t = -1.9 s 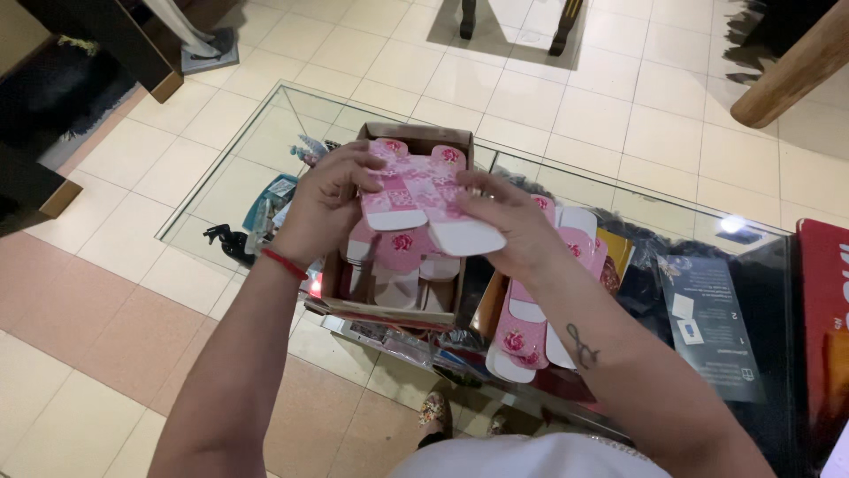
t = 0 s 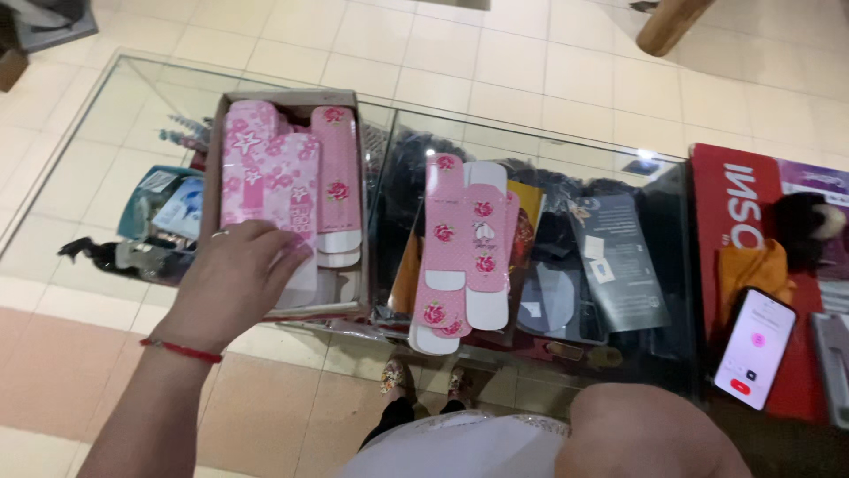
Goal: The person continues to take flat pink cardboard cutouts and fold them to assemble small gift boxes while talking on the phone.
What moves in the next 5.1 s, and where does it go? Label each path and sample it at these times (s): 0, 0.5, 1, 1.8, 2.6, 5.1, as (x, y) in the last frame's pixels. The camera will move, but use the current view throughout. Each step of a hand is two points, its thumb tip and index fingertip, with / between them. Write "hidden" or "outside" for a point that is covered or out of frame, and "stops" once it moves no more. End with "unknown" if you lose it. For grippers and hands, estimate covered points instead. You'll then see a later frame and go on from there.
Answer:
left hand: (309, 254)/(300, 241) (303, 266)/(304, 262) (336, 248)/(279, 213) (197, 206)/(199, 232) (218, 214)/(214, 233) (243, 163)/(232, 153)

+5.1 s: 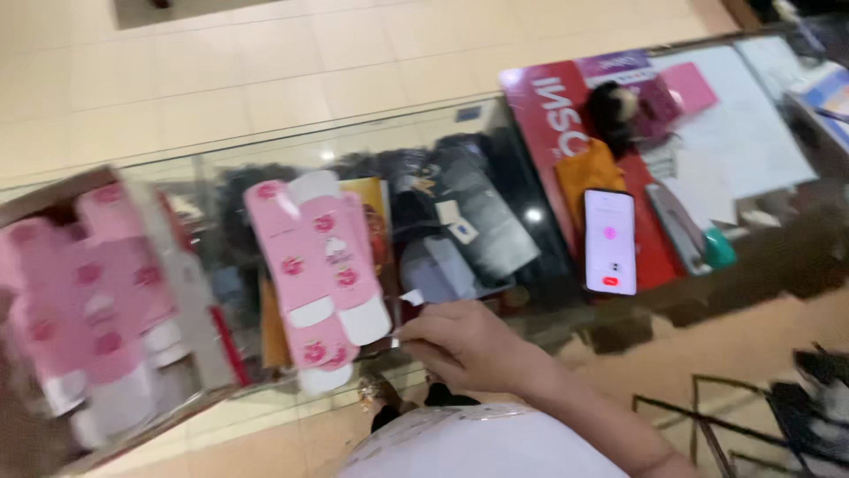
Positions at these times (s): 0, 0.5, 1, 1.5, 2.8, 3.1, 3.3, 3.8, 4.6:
pink star-and-flower cutout bunch: hidden outside outside (43, 286) (62, 319) stops
stack of pink rose cutouts: (318, 266) (318, 266) (318, 266) (318, 266) (267, 273) (267, 275) (275, 276) (297, 270) (316, 222)
left hand: (0, 302)/outside outside (31, 297)/outside (146, 288)/(60, 280) (250, 264)/(256, 257) (261, 269)/(253, 259) (281, 273)/(252, 257) (282, 269)/(250, 256) (365, 300)/(265, 224)
right hand: (404, 346)/(396, 340) (173, 351)/(164, 352) (97, 286)/(96, 252) (346, 223)/(343, 204) (301, 323)/(282, 278) (304, 317)/(286, 281) (301, 318)/(298, 266) (324, 293)/(322, 250) (359, 246)/(343, 241)

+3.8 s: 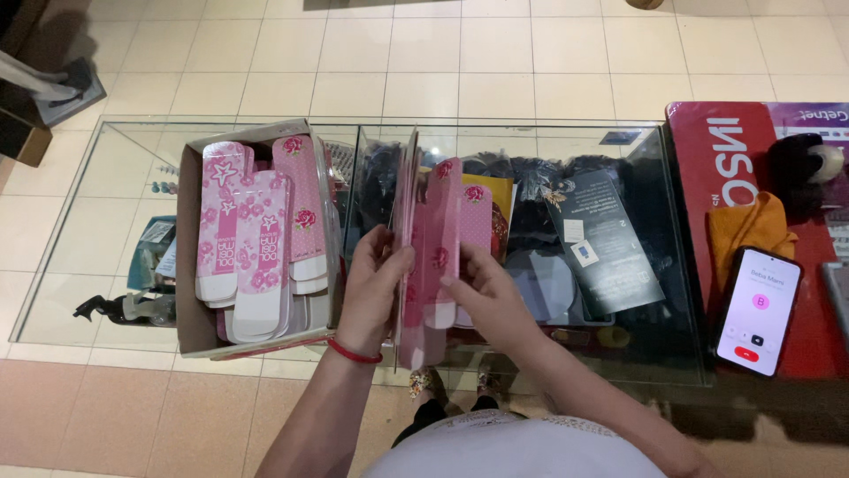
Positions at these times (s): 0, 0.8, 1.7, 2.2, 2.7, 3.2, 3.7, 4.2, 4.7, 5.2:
stack of pink rose cutouts: (422, 250) (457, 211) (439, 202) (446, 205) (452, 210) (527, 198) (535, 192) (543, 197) (543, 201) (532, 206)
single pink rose cutout: hidden hidden hidden hidden hidden (353, 186) (161, 201) (262, 216) (178, 180) (270, 228)
left hand: (411, 245)/(380, 226) (484, 295)/(415, 202) (404, 223)/(404, 202) (396, 228)/(395, 214) (395, 226)/(393, 209) (318, 210)/(318, 193) (116, 228)/(126, 211) (218, 223)/(224, 207) (158, 206)/(167, 194) (328, 242)/(318, 247)
right hand: (440, 278)/(445, 238) (482, 244)/(468, 235) (487, 220)/(476, 202) (482, 228)/(485, 210) (475, 228)/(479, 210) (536, 205)/(547, 180) (555, 207)/(558, 184) (566, 213)/(571, 193) (563, 217)/(567, 195) (552, 222)/(558, 188)

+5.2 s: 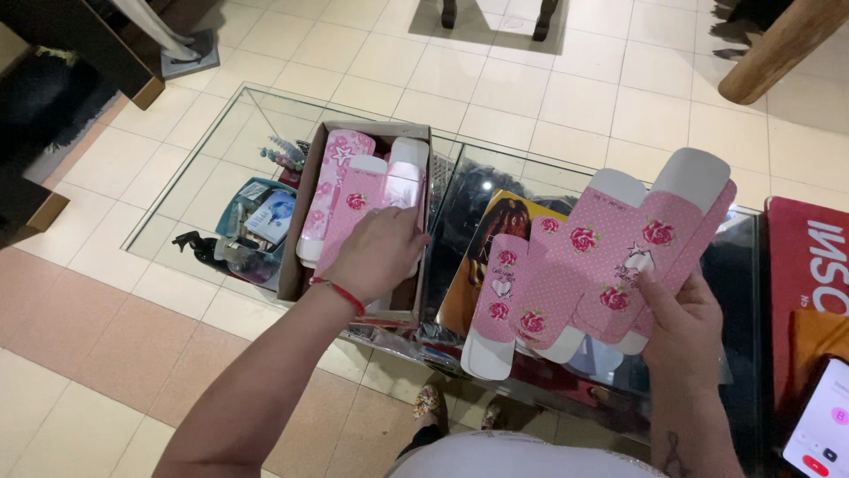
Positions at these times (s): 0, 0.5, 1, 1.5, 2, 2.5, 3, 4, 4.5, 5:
stack of pink rose cutouts: (624, 255) (585, 249) (573, 247) (563, 249) (542, 244) (552, 245) (576, 214) (523, 227) (531, 205) (530, 238)
single pink rose cutout: hidden hidden hidden hidden hidden hidden hidden (644, 229) (575, 259) (649, 211)
left hand: (422, 237)/(410, 239) (406, 241)/(396, 208) (410, 239)/(392, 202) (516, 262)/(505, 243) (475, 239)/(474, 231) (504, 252)/(502, 241) (588, 273)/(572, 215) (493, 220)/(503, 227) (517, 230)/(524, 238) (506, 229)/(514, 234)
right hand: (645, 273)/(656, 244) (610, 258)/(620, 245) (600, 255)/(607, 246) (585, 261)/(595, 242) (587, 257)/(595, 240) (591, 251)/(587, 238) (587, 261)/(562, 240) (661, 253)/(680, 244) (611, 254)/(610, 268) (677, 243)/(682, 245)

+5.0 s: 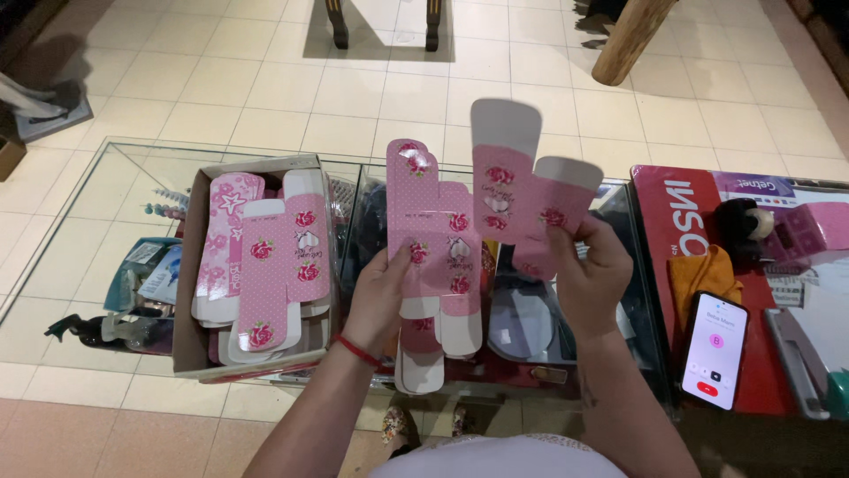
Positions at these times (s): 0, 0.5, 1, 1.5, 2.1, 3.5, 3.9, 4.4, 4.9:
stack of pink rose cutouts: (434, 246) (442, 253) (429, 246) (436, 245) (452, 258) (432, 255) (454, 243) (449, 246) (467, 265)
single pink rose cutout: (528, 202) (513, 226) (480, 259) (476, 256) (511, 242) (502, 217) hidden hidden hidden
left hand: (408, 242)/(419, 244) (423, 246)/(431, 249) (433, 254)/(435, 259) (435, 256)/(441, 263) (432, 259)/(436, 256) (412, 253)/(416, 254) (441, 257)/(454, 258) (430, 263)/(435, 260) (460, 272)/(450, 259)
right hand: (557, 226)/(560, 227) (530, 239)/(539, 241) (496, 260)/(505, 263) (466, 272)/(475, 255) (477, 270)/(516, 223) (541, 247)/(548, 248) (454, 297)/(460, 272) (433, 303)/(446, 278) (484, 270)/(497, 234)

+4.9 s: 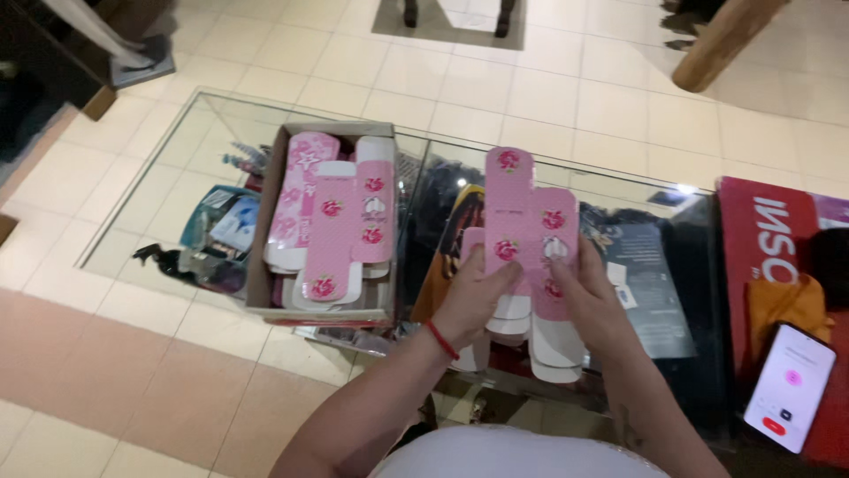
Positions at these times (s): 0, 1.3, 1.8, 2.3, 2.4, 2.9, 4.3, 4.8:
stack of pink rose cutouts: (531, 255) (538, 245) (546, 260) (539, 249) (526, 254) (521, 260) (522, 271) (553, 240)
single pink rose cutout: (349, 219) (447, 162) (545, 231) (536, 244) (524, 249) (519, 256) hidden hidden
left hand: (522, 260)/(513, 246) (429, 224)/(433, 205) (519, 264)/(509, 221) (537, 271)/(497, 220) (520, 249)/(500, 227) (500, 249)/(504, 232) (501, 246)/(510, 239) (506, 254)/(513, 238)
right hand: (550, 262)/(566, 228) (559, 262)/(559, 244) (557, 265)/(557, 250) (576, 261)/(560, 252) (566, 263)/(554, 251) (561, 264)/(548, 255) (545, 267)/(542, 257) (580, 250)/(572, 223)

